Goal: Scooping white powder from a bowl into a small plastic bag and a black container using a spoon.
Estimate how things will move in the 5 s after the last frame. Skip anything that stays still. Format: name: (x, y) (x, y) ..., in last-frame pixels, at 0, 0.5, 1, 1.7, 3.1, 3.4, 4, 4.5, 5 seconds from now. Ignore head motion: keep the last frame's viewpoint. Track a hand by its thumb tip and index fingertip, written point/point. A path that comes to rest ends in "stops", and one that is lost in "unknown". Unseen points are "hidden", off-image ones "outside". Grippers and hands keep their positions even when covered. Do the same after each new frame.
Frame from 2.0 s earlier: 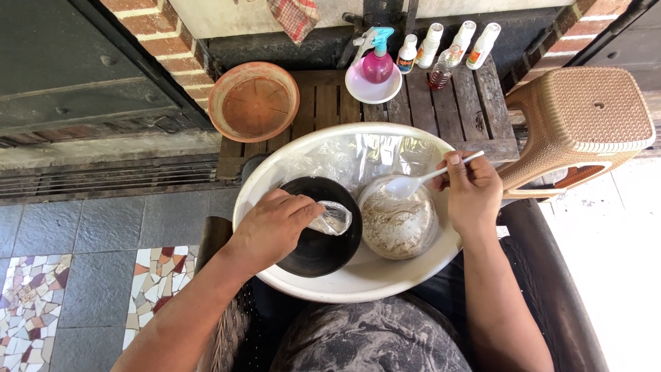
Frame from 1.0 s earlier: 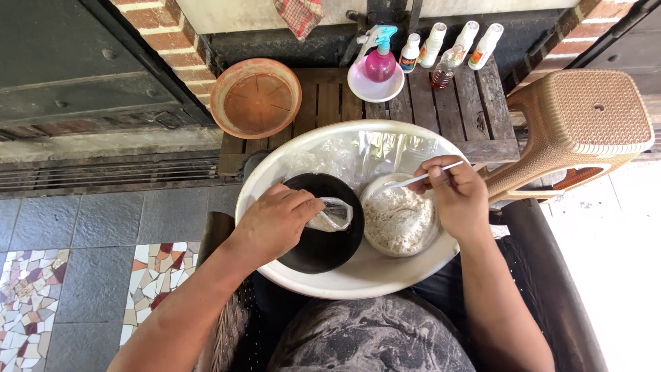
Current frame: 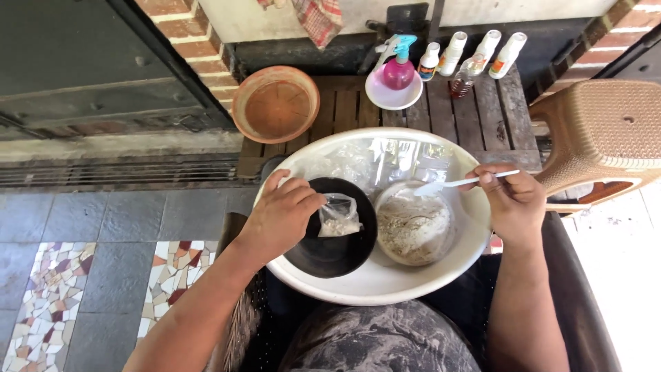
white plastic spoon: (456, 183) (452, 189) (446, 189) (432, 194) (435, 190) (438, 188) (442, 186) (440, 187) (433, 194)
small plastic bag of powder: (339, 215) (327, 208) (352, 222) (355, 225) stops
left hand: (302, 204)/(321, 203) (292, 199)/(306, 198) (334, 221)/(338, 221) (337, 225)/(343, 223) stops
right hand: (482, 173)/(477, 176) (479, 173)/(473, 174) (466, 176)/(464, 176) (446, 178)/(440, 180) (452, 175)/(446, 179) (456, 173)/(452, 177) (461, 169)/(455, 174) (461, 169)/(454, 176) (466, 174)/(455, 179)

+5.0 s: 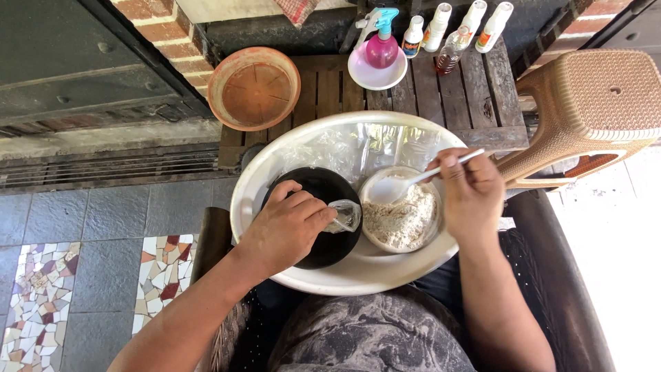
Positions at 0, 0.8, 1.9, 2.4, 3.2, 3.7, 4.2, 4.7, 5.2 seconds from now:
right hand: (452, 157)/(441, 163) (434, 165)/(424, 166) (447, 159)/(438, 160) (434, 168)/(424, 166) (433, 161)/(428, 163) (438, 159)/(432, 159) (449, 154)/(442, 155) (440, 156)/(434, 157) (438, 155)/(434, 156)

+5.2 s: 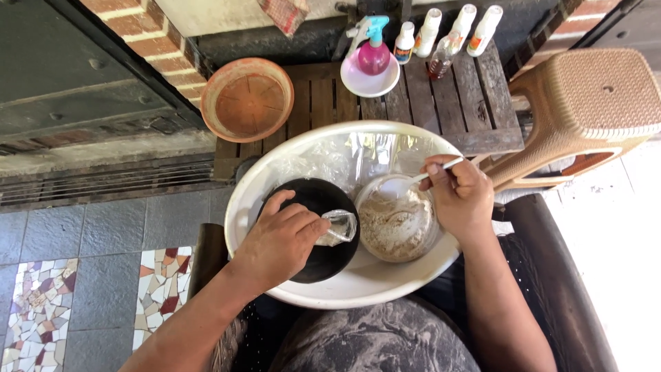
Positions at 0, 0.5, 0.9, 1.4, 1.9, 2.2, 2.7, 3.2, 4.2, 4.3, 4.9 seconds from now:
white plastic spoon: (415, 179) (417, 185) (354, 223) (408, 182) (418, 178) (420, 177) (421, 176) (420, 175) (415, 177) (416, 177) (399, 192)
left hand: (320, 227)/(323, 226) (318, 226)/(324, 225) (317, 225)/(322, 223) (313, 214)/(320, 216) (316, 217)/(321, 219) (316, 219)/(320, 220) stops
right hand: (433, 163)/(429, 164) (451, 163)/(439, 164) (363, 221)/(358, 215) (420, 174)/(413, 174) (440, 166)/(432, 168) (439, 164)/(431, 166) (444, 162)/(437, 162) (441, 162)/(435, 162) (437, 163)/(429, 164) (436, 162)/(430, 163) (425, 171)/(417, 171)

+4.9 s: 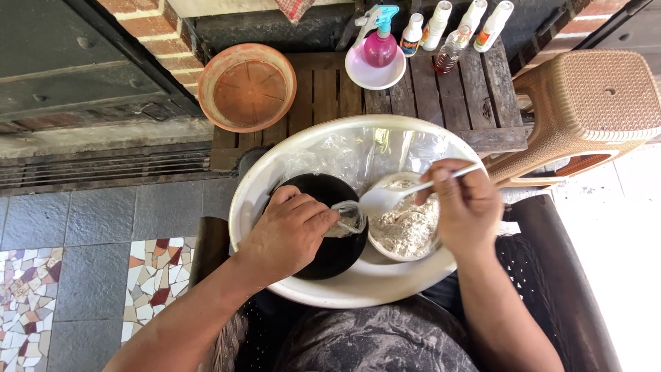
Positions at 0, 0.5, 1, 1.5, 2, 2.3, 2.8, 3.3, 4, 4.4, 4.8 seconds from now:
white plastic spoon: (411, 190) (428, 182) (432, 177) (437, 159) (431, 115) (418, 113) (416, 113) (426, 85) stops
small plastic bag of powder: (347, 219) (340, 218) (321, 212) (307, 187) (330, 129) (331, 123) (334, 122) (360, 107) (356, 86) (352, 92) (358, 78)
large white basin: (358, 211) (358, 211) (362, 213) (367, 196) (377, 140) (374, 138) (374, 138) (369, 130) stops
left hand: (329, 218)/(333, 219) (332, 225)/(328, 211) (302, 205)/(298, 205) (287, 180)/(283, 182) (314, 116)/(312, 123) (313, 112)/(315, 120) (317, 114)/(317, 118) (348, 108)/(344, 113) (348, 96)/(349, 75) (357, 108)/(354, 90) (351, 81)/(357, 81)
right hand: (441, 170)/(432, 169) (447, 172)/(437, 175) (449, 180)/(477, 164) (475, 164)/(482, 147) (469, 121)/(475, 109) (453, 134)/(453, 126) (446, 123)/(452, 114) (462, 73)/(467, 63) (373, 94)/(370, 92) (363, 101)/(362, 97) (368, 85)/(371, 81)

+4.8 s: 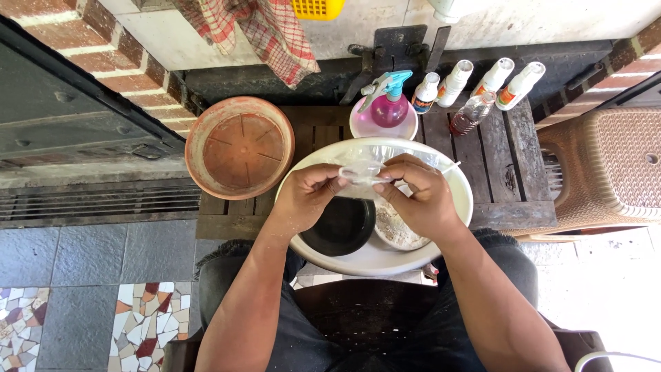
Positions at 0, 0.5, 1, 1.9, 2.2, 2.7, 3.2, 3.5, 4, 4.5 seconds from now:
small plastic bag of powder: (360, 181) (361, 179) (358, 184) (245, 115) (253, 112) stops
left hand: (352, 177)/(359, 176) (349, 175)/(352, 179) (349, 171)/(352, 177) (232, 107)/(229, 100) (211, 91)/(213, 82) (309, 166)/(309, 171) (324, 174)/(333, 166) (329, 182)/(337, 170) (334, 184)/(338, 171) (335, 181)/(336, 169)
right hand: (373, 185)/(376, 180) (372, 182)/(375, 177) (377, 180)/(383, 158) (384, 168)/(383, 154) (406, 163)/(401, 154) (384, 167)/(381, 156) (368, 179)/(359, 165) (366, 180)/(360, 166) (363, 174)/(360, 169) (382, 154)/(382, 144)

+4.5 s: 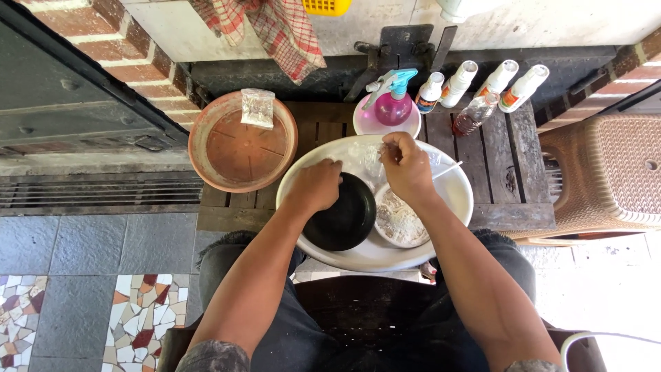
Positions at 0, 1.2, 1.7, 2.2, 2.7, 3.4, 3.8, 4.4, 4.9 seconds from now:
empty clear plastic bag: (378, 158) (383, 140) (385, 156) (369, 176) (361, 177) (359, 185) stops
left hand: (337, 179)/(338, 167) (368, 133)/(359, 130) (381, 159)/(378, 152) (350, 156)/(342, 146) (346, 165)/(343, 173) (346, 167)/(345, 170) stops
right hand: (385, 152)/(385, 143) (402, 135)/(397, 132) (396, 150)/(401, 147) (392, 176)/(383, 171) (380, 239)/(369, 206) (413, 183)/(391, 177) (431, 200)/(404, 210) (402, 187)/(399, 179) (371, 199)/(370, 165)

